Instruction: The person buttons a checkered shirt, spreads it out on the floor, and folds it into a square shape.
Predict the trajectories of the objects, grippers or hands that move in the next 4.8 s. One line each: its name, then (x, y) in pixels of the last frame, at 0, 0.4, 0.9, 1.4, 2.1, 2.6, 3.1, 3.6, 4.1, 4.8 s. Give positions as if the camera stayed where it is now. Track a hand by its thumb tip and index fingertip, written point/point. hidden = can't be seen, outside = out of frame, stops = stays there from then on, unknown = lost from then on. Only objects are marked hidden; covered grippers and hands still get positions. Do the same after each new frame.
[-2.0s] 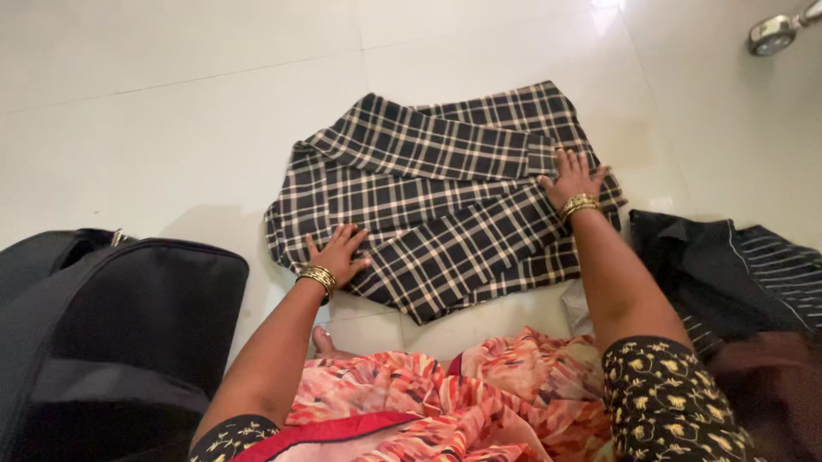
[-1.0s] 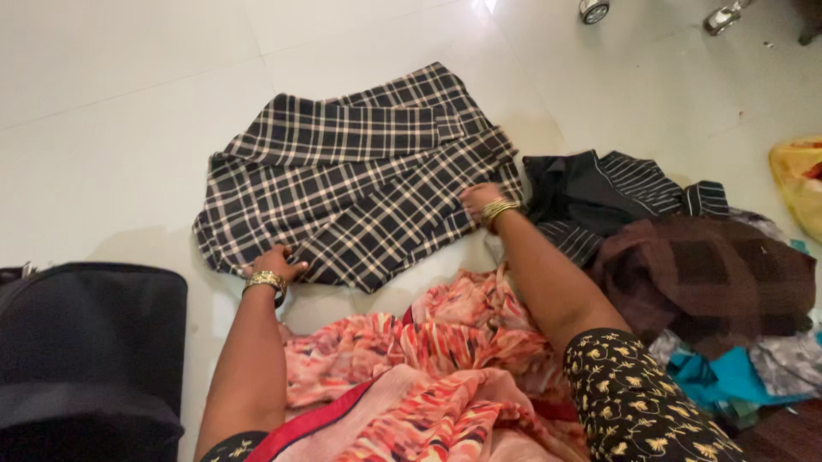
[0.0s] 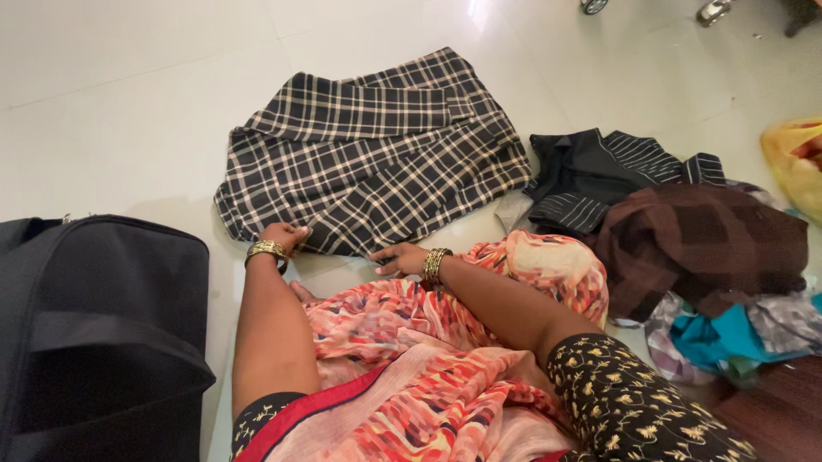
left hand: (307, 230)/(298, 239) (305, 237)/(291, 246) (304, 232)/(284, 231) (379, 253)/(368, 224) (375, 263)/(366, 204) (370, 267)/(361, 204) (326, 257)/(292, 202) (319, 240)/(280, 188) (314, 241)/(263, 186) (315, 239)/(259, 185)
right hand: (378, 271)/(371, 259) (382, 279)/(371, 261) (392, 300)/(379, 287) (393, 307)/(372, 287) (396, 242)/(377, 214) (401, 224)/(389, 193) (410, 225)/(403, 179) (410, 225)/(402, 173) (402, 227)/(393, 173) (403, 229)/(395, 173)

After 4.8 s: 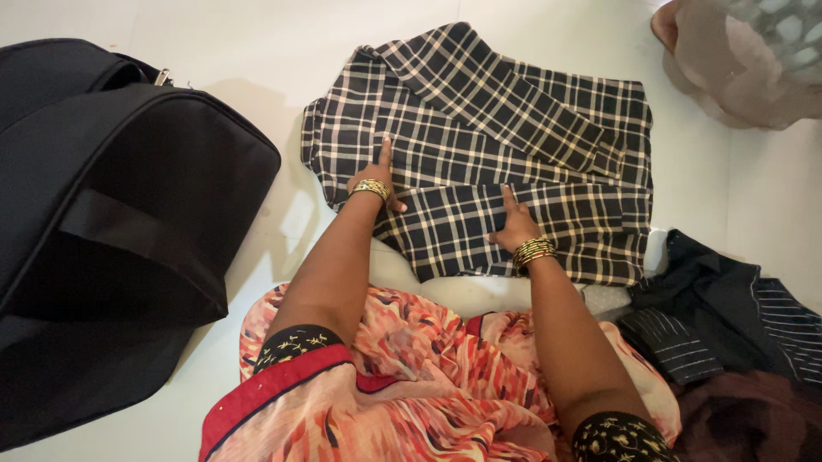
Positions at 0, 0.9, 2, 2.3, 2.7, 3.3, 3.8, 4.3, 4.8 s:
left hand: (406, 210)/(383, 138) (405, 211)/(381, 139) (406, 209)/(384, 138) (407, 208)/(384, 136) (409, 204)/(388, 135) (469, 254)/(475, 202) (470, 251)/(480, 197) stops
right hand: (488, 240)/(508, 185) (488, 239)/(507, 184) (488, 241)/(510, 183) (488, 241)/(510, 183) (487, 240)/(509, 181) (474, 218)/(487, 189) (590, 198)/(620, 182) (600, 186)/(642, 171) (610, 187)/(655, 169)

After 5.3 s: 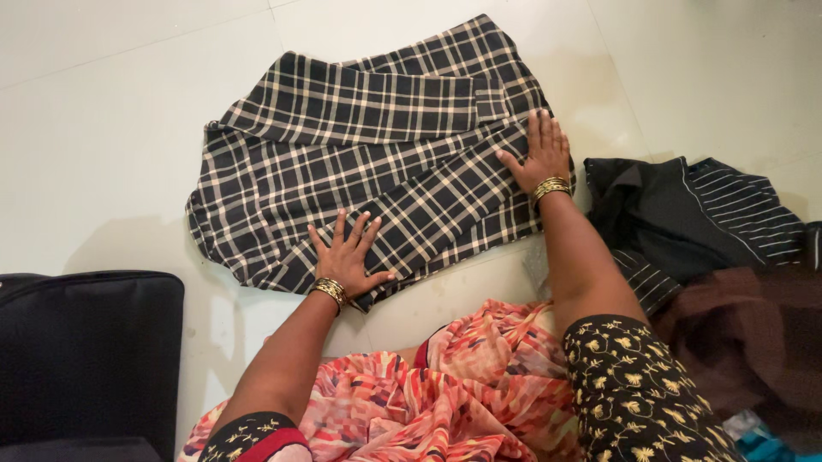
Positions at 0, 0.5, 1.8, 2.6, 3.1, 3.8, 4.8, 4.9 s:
black and cream checkered shirt: (383, 164) (383, 164) (392, 185) (395, 161) (386, 160) (378, 165) (387, 170) (389, 169)
left hand: (395, 277)/(378, 222) (394, 279)/(377, 223) (288, 299)/(287, 285) (273, 257)/(270, 256) (264, 239)/(258, 241) (318, 213)/(308, 198) (381, 210)/(360, 174) (381, 211)/(360, 173)
right hand: (499, 152)/(534, 113) (509, 161)/(540, 124) (550, 236)/(547, 228) (578, 148)/(578, 145) (540, 124)/(547, 120) (533, 125)/(547, 126) (538, 121)/(559, 135) (544, 117)/(560, 130)

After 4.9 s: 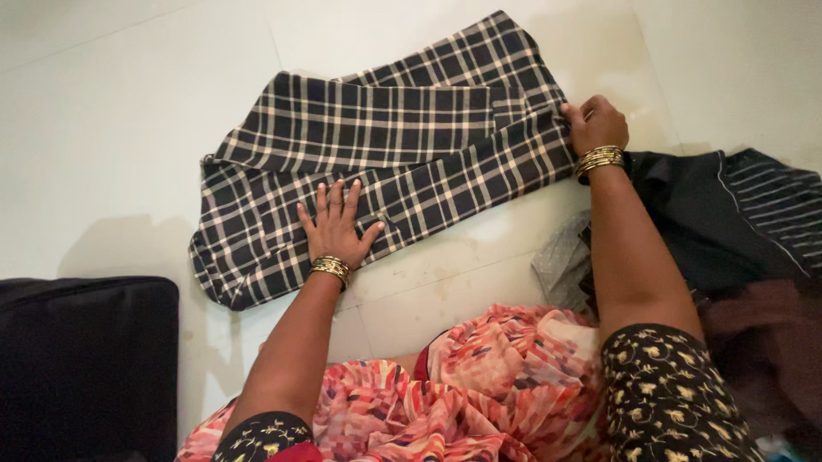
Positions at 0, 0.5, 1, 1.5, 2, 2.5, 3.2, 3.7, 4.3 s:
black and cream checkered shirt: (388, 167) (382, 172) (382, 172) (382, 172) (382, 172) (382, 172) (382, 172) (364, 152) (378, 188)
left hand: (381, 224)/(355, 183) (376, 229)/(348, 186) (381, 230)/(353, 187) (383, 232)/(357, 190) (384, 234)/(358, 194) (381, 230)/(355, 188) (278, 183)/(285, 193) (193, 126)/(169, 97) (226, 226)/(236, 209)
right hand: (563, 106)/(582, 120) (385, 236)/(375, 189) (473, 153)/(486, 106) (474, 158)/(492, 108) (473, 165)/(480, 124) (469, 161)/(477, 119) (493, 123)/(495, 108) (523, 8)/outside (556, 108)/(546, 105)

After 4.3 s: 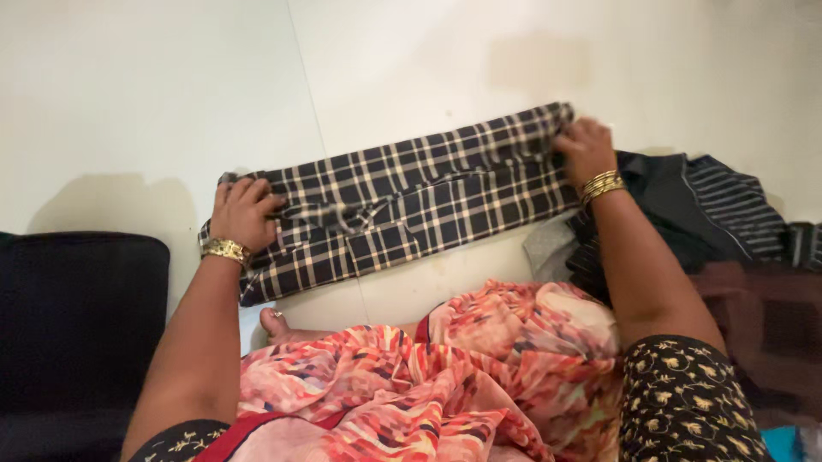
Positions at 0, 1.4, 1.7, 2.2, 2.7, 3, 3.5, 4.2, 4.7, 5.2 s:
black and cream checkered shirt: (405, 201) (435, 192) (437, 195) (435, 204) (435, 204) (430, 206) (425, 204) (416, 195) stops
left hand: (268, 218)/(279, 204) (338, 208)/(324, 207) (358, 230)/(342, 213) (369, 262)/(357, 252) (361, 258)/(354, 243) (378, 228)/(363, 221) (368, 211)/(363, 196) (368, 195)/(357, 169) stops
right hand: (569, 146)/(560, 143) (514, 148)/(528, 114) (514, 150)/(527, 117) (513, 153)/(524, 122) (513, 153)/(523, 122) (511, 153)/(522, 122) (512, 151)/(523, 119) (584, 100)/(581, 85) (596, 149)/(605, 147) (608, 179)/(617, 169)

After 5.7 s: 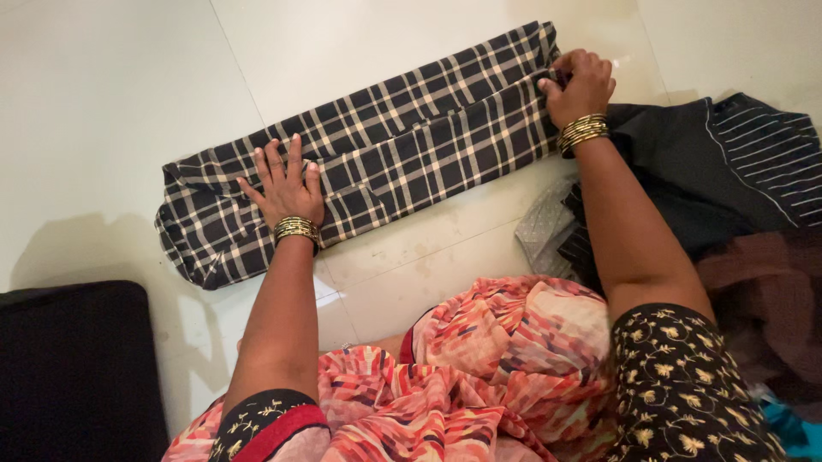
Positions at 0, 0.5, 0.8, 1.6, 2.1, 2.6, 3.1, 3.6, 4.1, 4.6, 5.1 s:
black and cream checkered shirt: (372, 157) (379, 146) (379, 146) (358, 161) (356, 165) (287, 196) (301, 182) (359, 146) (413, 155) (418, 172) (411, 188)
left hand: (312, 163)/(297, 137) (314, 160)/(295, 133) (278, 156)/(240, 136) (250, 165)/(199, 148) (248, 166)/(198, 149) (248, 167)/(196, 151) (242, 163)/(190, 146) (320, 196)/(268, 189) (347, 227)/(365, 204) (377, 233)/(386, 228) (358, 195)/(361, 202)
right hand: (544, 80)/(560, 67) (438, 122)/(447, 69) (442, 118)/(452, 66) (507, 74)/(559, 50) (506, 110)/(525, 89) (360, 128)/(367, 110) (352, 167)/(368, 112) (387, 95)/(382, 42) (479, 202)/(456, 198) (478, 201)/(458, 200) (451, 163)/(459, 158)

